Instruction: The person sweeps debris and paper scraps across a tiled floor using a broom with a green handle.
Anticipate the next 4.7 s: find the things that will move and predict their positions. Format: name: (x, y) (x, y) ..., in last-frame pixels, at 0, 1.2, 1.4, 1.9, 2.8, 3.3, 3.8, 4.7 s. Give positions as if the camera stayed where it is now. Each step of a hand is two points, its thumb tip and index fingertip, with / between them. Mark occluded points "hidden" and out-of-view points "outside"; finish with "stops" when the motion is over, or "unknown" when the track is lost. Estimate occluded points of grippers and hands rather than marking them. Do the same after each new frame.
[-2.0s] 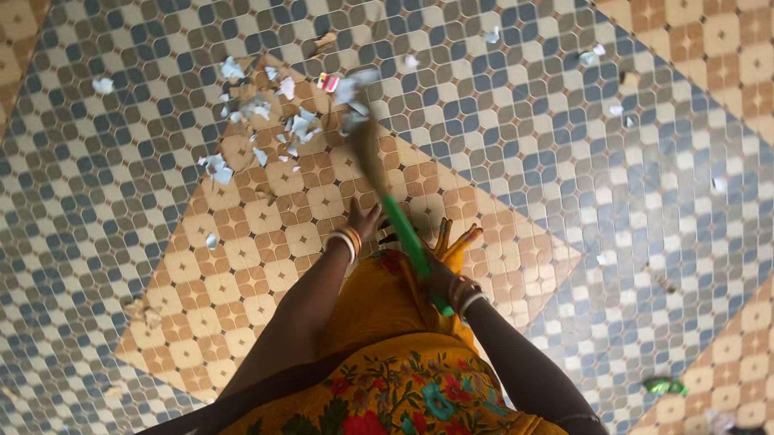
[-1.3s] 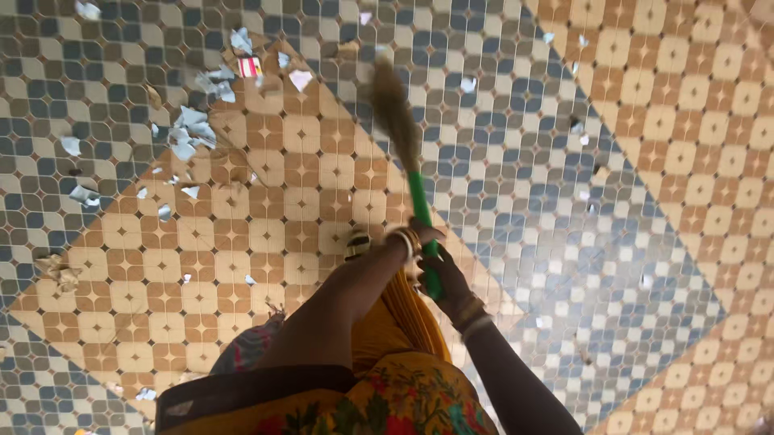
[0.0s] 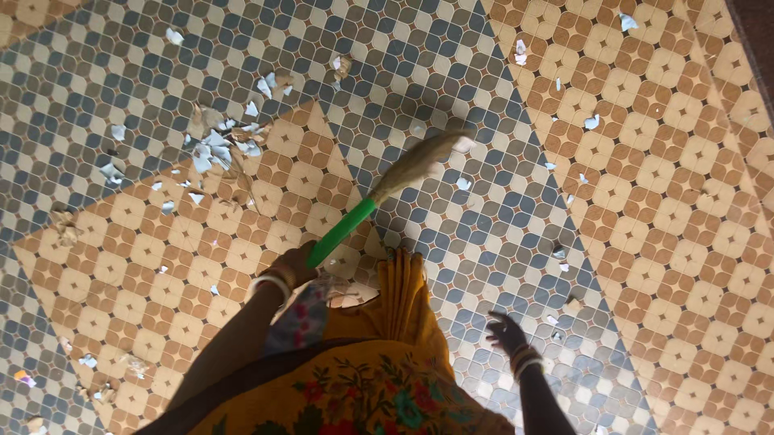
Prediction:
grass broom with green handle: (377, 197) (358, 90) (396, 80) (226, 84) (299, 32) outside outside (331, 0)
pile of pale blue paper scraps: (221, 143) (371, 15) (385, 18) (385, 18) outside (134, 161) stops
left hand: (319, 275)/(316, 242) (310, 169)/(319, 159) (362, 139)/(366, 148) (319, 155)/(315, 157) (383, 86)/(376, 95) (444, 23)/(448, 25) (421, 17)/(408, 30) (297, 63)/(291, 66)
right hand: (486, 321)/(486, 306) (385, 144)/(390, 145) (366, 114)/(361, 126) (270, 130)/(277, 117) (344, 74)/(342, 58) (434, 2)/(444, 8) (392, 10)/outside (381, 41)/(371, 16)

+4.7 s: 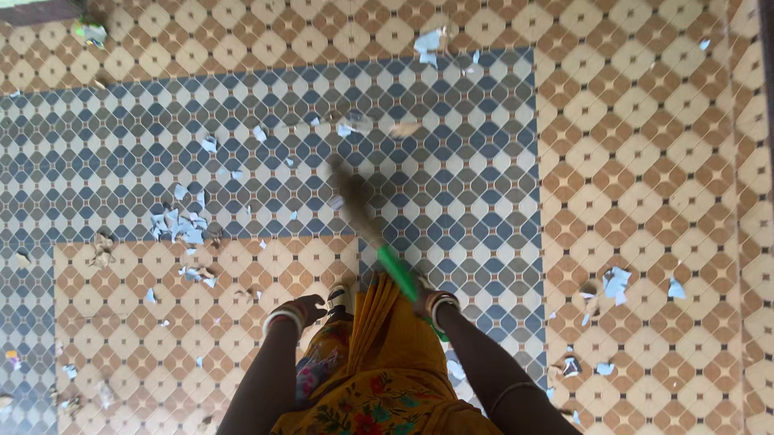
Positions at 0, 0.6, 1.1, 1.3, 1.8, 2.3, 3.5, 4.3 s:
grass broom with green handle: (382, 248) (493, 170) (349, 170) (279, 178) (468, 100) (337, 90) (224, 57) (192, 155)
pile of pale blue paper scraps: (180, 224) (180, 224) (180, 224) (180, 224) (180, 224) (180, 224) (180, 224) (84, 193)
left hand: (326, 309)/(323, 298) (251, 275)/(251, 263) (217, 224)/(217, 216) (257, 182)/(259, 172) (235, 196)/(236, 188) (278, 132)/(271, 125) (256, 158)/(251, 160) (209, 206)/(212, 214)
right hand: (409, 308)/(411, 273) (491, 254)/(504, 225) (370, 234)/(363, 223) (324, 225)/(330, 198) (444, 162)/(460, 151) (386, 126)/(388, 113) (287, 19)/(283, 27) (231, 118)/(221, 124)

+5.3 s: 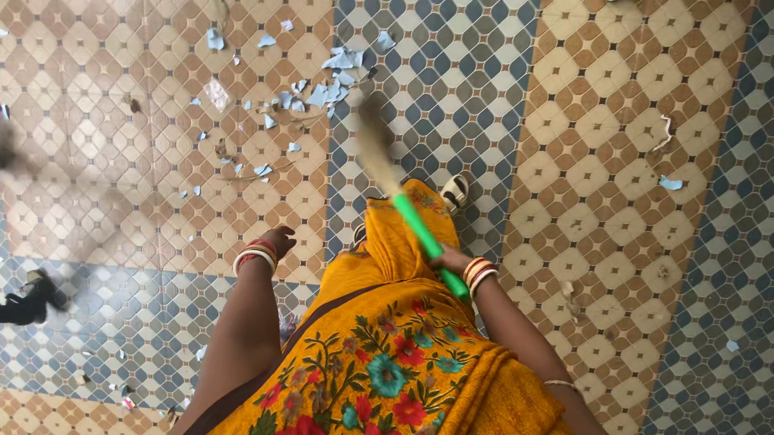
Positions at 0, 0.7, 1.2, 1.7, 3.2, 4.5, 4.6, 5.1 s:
grass broom with green handle: (398, 197) (672, 167) (466, 68) (454, 73) (205, 21) (110, 75) (103, 61) outside
left hand: (300, 238)/(297, 229) (456, 143)/(457, 132) (446, 132)/(442, 131) (472, 127)/(467, 131) (255, 57)/(255, 60) (171, 14)/(184, 22) (153, 1)/(172, 10) outside
right hand: (434, 265)/(432, 238) (619, 204)/(622, 202) (499, 164)/(497, 136) (447, 137)/(452, 132) (243, 81)/(253, 77) (131, 9)/(143, 22) outside outside

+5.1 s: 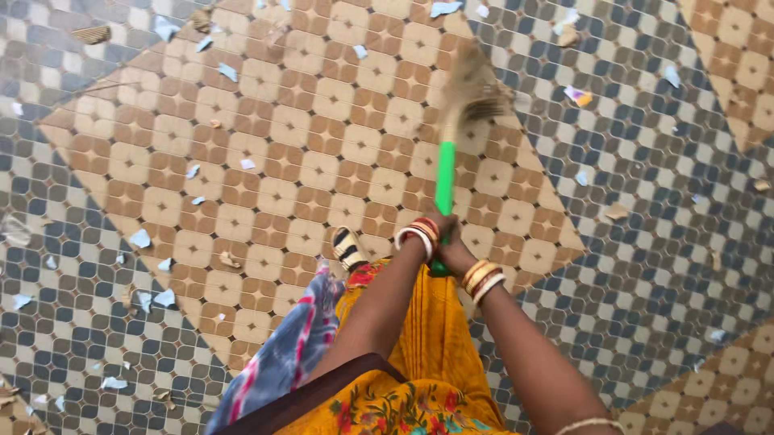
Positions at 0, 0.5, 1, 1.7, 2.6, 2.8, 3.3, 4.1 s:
grass broom with green handle: (447, 147) (306, 308) (198, 111) outside outside outside outside outside
left hand: (450, 217)/(433, 210) (277, 286)/(292, 287) (290, 162)/(282, 171) (338, 68)/(320, 59) outside outside outside outside
right hand: (429, 233)/(433, 219) (286, 306)/(281, 296) (290, 207)/(286, 172) (310, 68)/(324, 65) (288, 24)/(289, 26) outside outside outside

